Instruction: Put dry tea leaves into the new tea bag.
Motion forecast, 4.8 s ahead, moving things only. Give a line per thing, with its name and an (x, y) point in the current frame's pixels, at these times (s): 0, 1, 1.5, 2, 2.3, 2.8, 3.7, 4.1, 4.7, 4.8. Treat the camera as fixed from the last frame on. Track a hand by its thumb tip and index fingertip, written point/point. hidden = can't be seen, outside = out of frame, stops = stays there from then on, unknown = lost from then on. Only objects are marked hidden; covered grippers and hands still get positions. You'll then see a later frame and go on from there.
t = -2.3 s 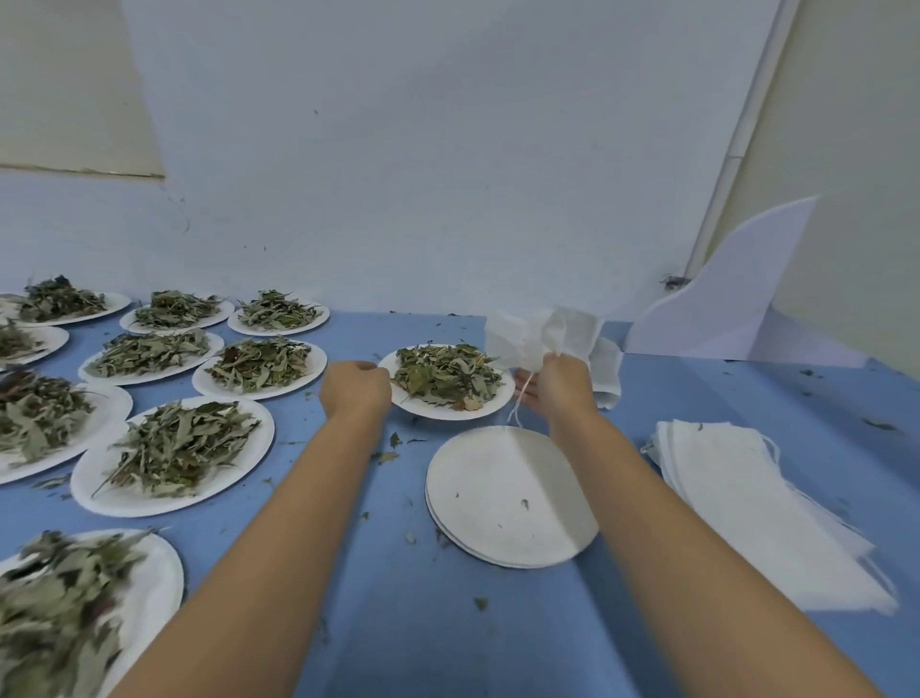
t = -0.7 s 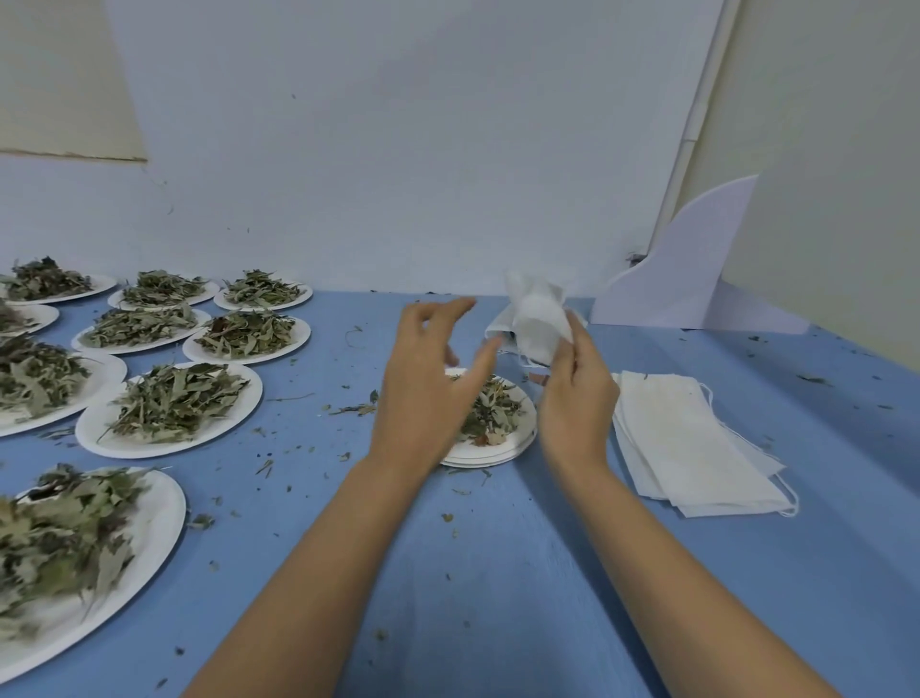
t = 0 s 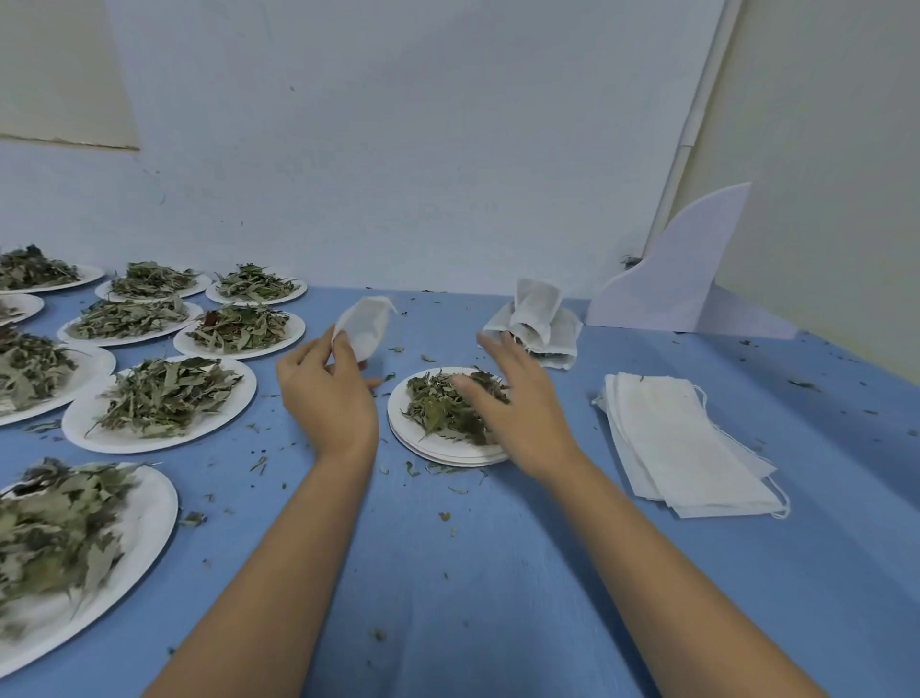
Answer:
white drawstring tea bag: (362, 327) (379, 331) (400, 324) (392, 350) (386, 353) (405, 351) (389, 362) (384, 357) stops
bunch of dry tea leaves: (450, 404) (450, 404) (450, 404) (450, 404) (450, 404) (450, 404) (430, 397) stops
left hand: (331, 331)/(328, 326) (337, 333)/(336, 306) (387, 342)/(353, 336) (369, 367)/(376, 344) (374, 371)/(359, 368) (372, 347)/(379, 339) (349, 350)/(352, 342) (340, 352)/(345, 346) stops
right hand: (456, 376)/(475, 332) (435, 366)/(454, 332) (426, 345)/(426, 361) (425, 348)/(404, 338) (430, 348)/(406, 330) (430, 349)/(422, 345) (389, 410)/(411, 367) (399, 403)/(434, 380) (425, 394)/(438, 378) (429, 397)/(439, 380)

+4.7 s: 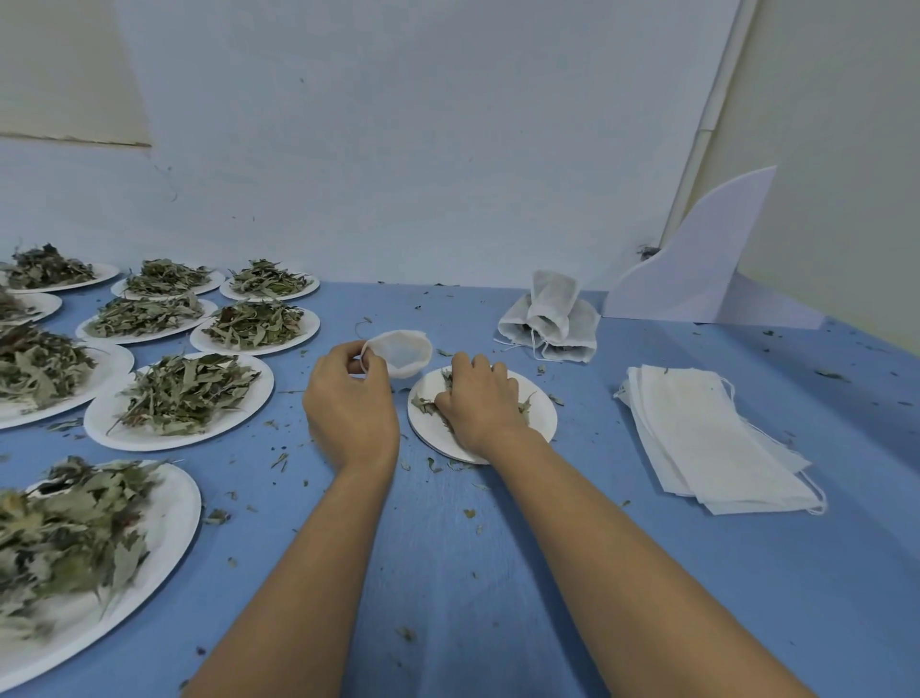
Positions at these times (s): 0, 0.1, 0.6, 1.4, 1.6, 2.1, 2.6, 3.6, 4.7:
white drawstring tea bag: (401, 353) (401, 353) (401, 355) (401, 360) (400, 362) (396, 362) (395, 363) (441, 359) (457, 325)
bunch of dry tea leaves: (457, 397) (453, 398) (444, 399) (458, 402) (463, 402) (473, 404) (452, 406) (508, 370) (523, 387)
left hand: (356, 346)/(361, 343) (358, 347)/(361, 343) (357, 351)/(360, 348) (357, 356)/(363, 354) (357, 359)/(363, 357) (354, 361)/(360, 358) (351, 363)/(354, 361) (426, 342)/(430, 351) (511, 388)/(505, 351)
right hand: (444, 389)/(456, 372) (447, 392)/(457, 375) (449, 380)/(454, 372) (444, 388)/(457, 375) (447, 382)/(457, 368) (472, 334)/(504, 330) (454, 392)/(459, 396) (478, 344)/(469, 335) (513, 369)/(494, 374)

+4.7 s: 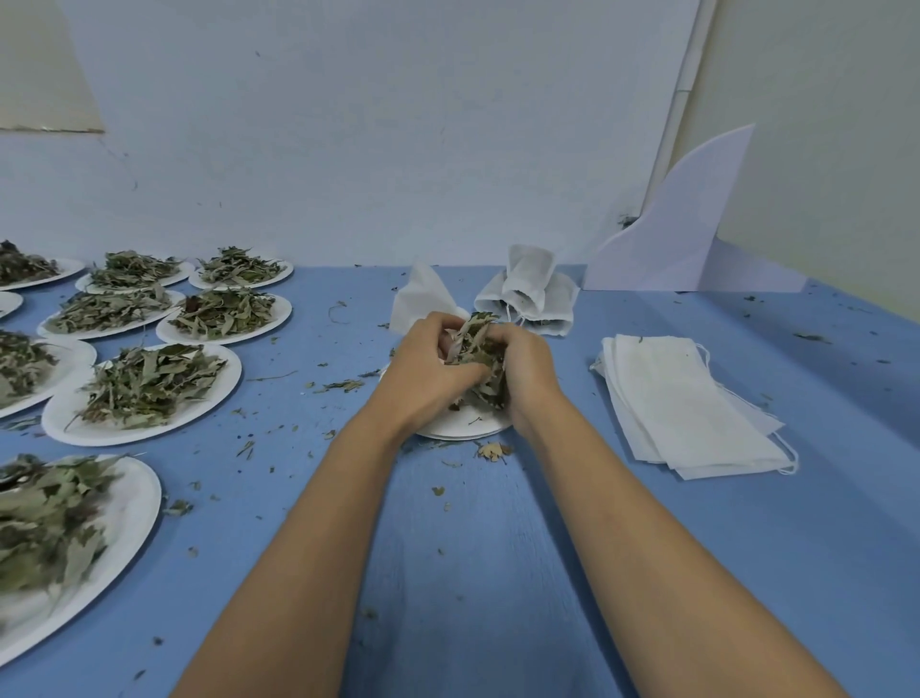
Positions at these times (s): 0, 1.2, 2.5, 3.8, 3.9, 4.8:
white drawstring tea bag: (423, 302) (400, 298) (448, 292) (467, 293) (470, 293) (451, 313)
bunch of dry tea leaves: (476, 358) (444, 347) (443, 345) (464, 351) (461, 350) (438, 373)
left hand: (481, 364)/(473, 326) (439, 343)/(425, 336) (419, 331)/(426, 328) (458, 342)/(456, 330) (459, 362)/(463, 326) (408, 340)/(402, 342)
right hand: (484, 345)/(462, 350) (486, 304)/(473, 289) (459, 323)/(450, 321) (489, 328)/(481, 322) (495, 327)/(488, 319) (447, 348)/(434, 343)

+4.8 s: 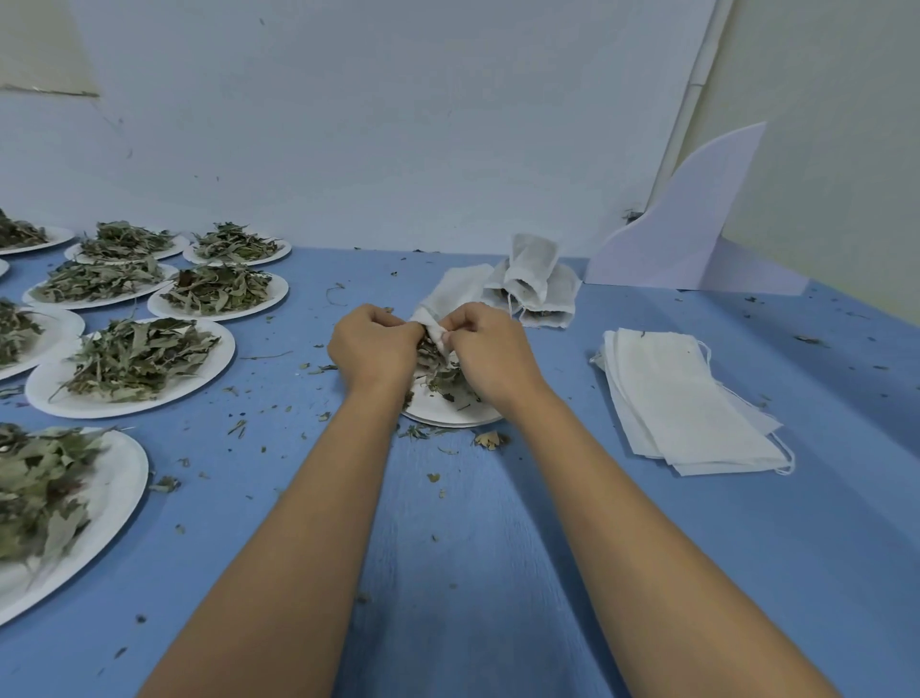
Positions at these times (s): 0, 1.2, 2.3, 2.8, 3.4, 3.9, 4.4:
bunch of dry tea leaves: (437, 358) (441, 329) (451, 330) (445, 327) (461, 321) (441, 333) (424, 319)
left hand: (408, 324)/(402, 325) (427, 310)/(415, 312) (444, 303)/(424, 298) (436, 300)/(421, 299) (468, 338)/(455, 293) (439, 321)/(426, 315) (435, 305)/(419, 300)
right hand: (448, 333)/(435, 328) (460, 330)/(452, 327) (469, 313)/(460, 305) (461, 314)/(451, 304) (485, 310)/(472, 301) (458, 321)/(446, 311) (459, 309)/(443, 300)

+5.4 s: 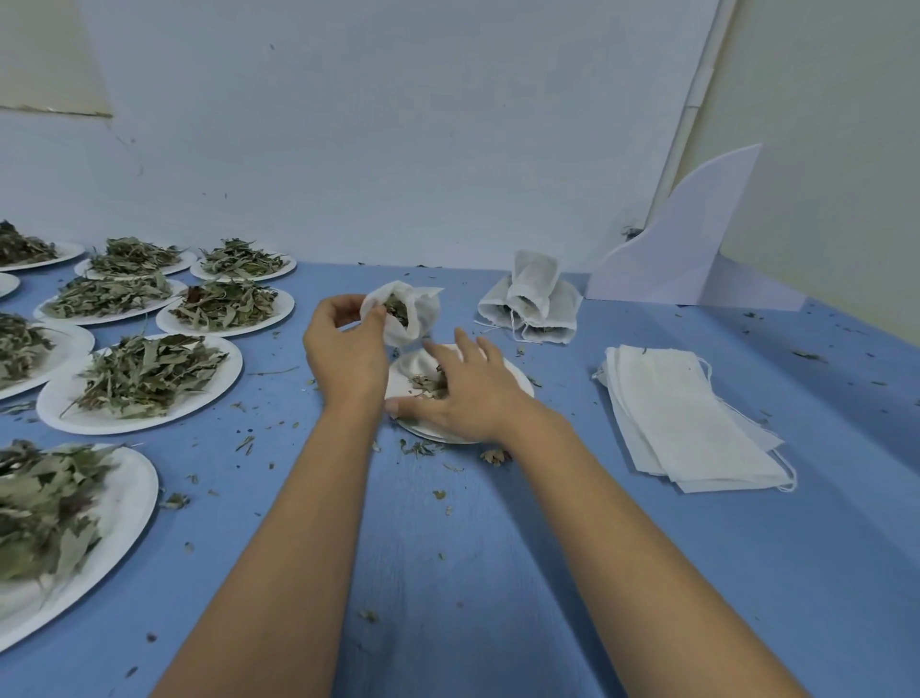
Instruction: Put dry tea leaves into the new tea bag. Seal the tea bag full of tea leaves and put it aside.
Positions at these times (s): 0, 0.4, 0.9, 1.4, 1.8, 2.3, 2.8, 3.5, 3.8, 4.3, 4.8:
white drawstring tea bag: (402, 311) (397, 307) (375, 292) (441, 330) (468, 339) (443, 348) (440, 342) (439, 337) (431, 338) (416, 330) (417, 323)
bunch of dry tea leaves: (397, 309) (390, 306) (372, 292) (457, 349) (485, 366) hidden hidden hidden (438, 350) (423, 343) (419, 326)
left hand: (377, 303)/(372, 300) (370, 299)/(363, 296) (348, 286)/(339, 283) (420, 312)/(426, 308) (479, 358)/(477, 332) (475, 358)/(461, 337) (455, 352)/(442, 345) (450, 339)/(426, 338) (423, 344)/(410, 341) (410, 329)/(396, 339) (403, 320)/(389, 320)
right hand: (386, 404)/(423, 341) (424, 388)/(440, 409) (484, 377)/(458, 362) (451, 349)/(453, 327) (469, 351)/(467, 333) (463, 353)/(438, 348) (461, 339)/(443, 354) (470, 336)/(461, 322) (462, 344)/(454, 351) (468, 355)/(475, 360) (474, 401)/(478, 398)

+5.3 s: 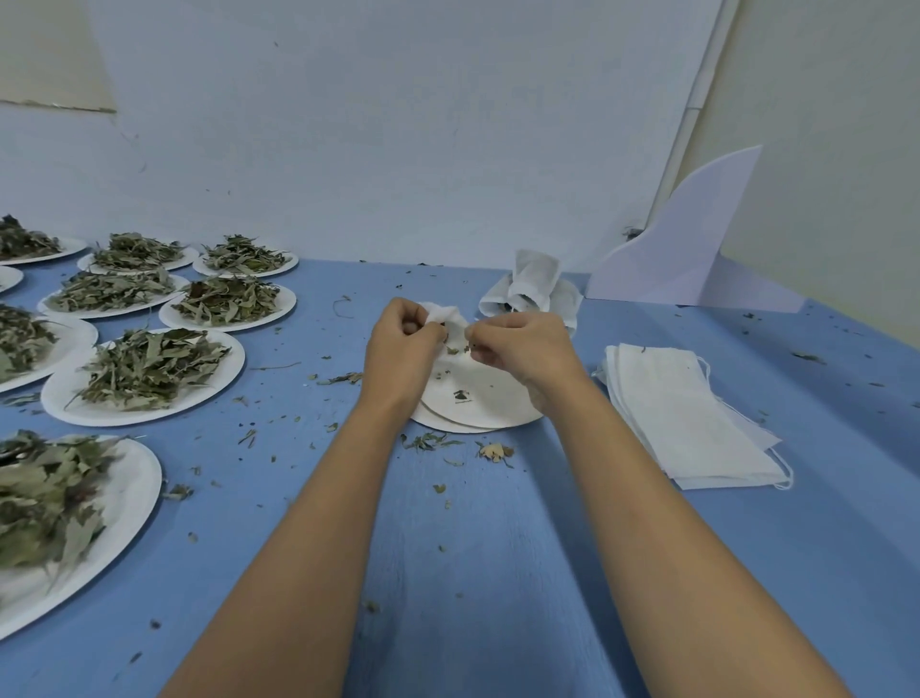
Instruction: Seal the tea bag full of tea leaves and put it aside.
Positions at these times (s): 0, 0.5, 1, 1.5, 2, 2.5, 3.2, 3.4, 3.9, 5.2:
white drawstring tea bag: (446, 325) (450, 330) (449, 332) (447, 331) (460, 332) (427, 341) (454, 317) (459, 305) (459, 251) (476, 285)
white paper plate: (480, 384) (480, 384) (480, 384) (480, 384) (480, 384) (480, 384) (480, 384) (480, 384) (480, 384) (464, 373)
bunch of dry tea leaves: (432, 328) (444, 335) (457, 342) (437, 321) (460, 330) (421, 335) hidden hidden hidden (475, 292)
left hand: (433, 329)/(430, 324) (466, 343)/(446, 336) (447, 332)/(432, 331) (434, 333)/(429, 329) (453, 351)/(440, 335) (390, 341)/(394, 343) (419, 330)/(446, 298) (419, 339)/(457, 296) (428, 266)/(440, 243) (405, 320)/(407, 317)
right hand: (466, 344)/(463, 345) (470, 337)/(459, 346) (485, 320)/(476, 320) (447, 335)/(453, 335) (479, 334)/(479, 331) (432, 353)/(444, 344) (478, 332)/(468, 294) (491, 330)/(476, 287) (485, 269)/(469, 244) (509, 348)/(509, 346)

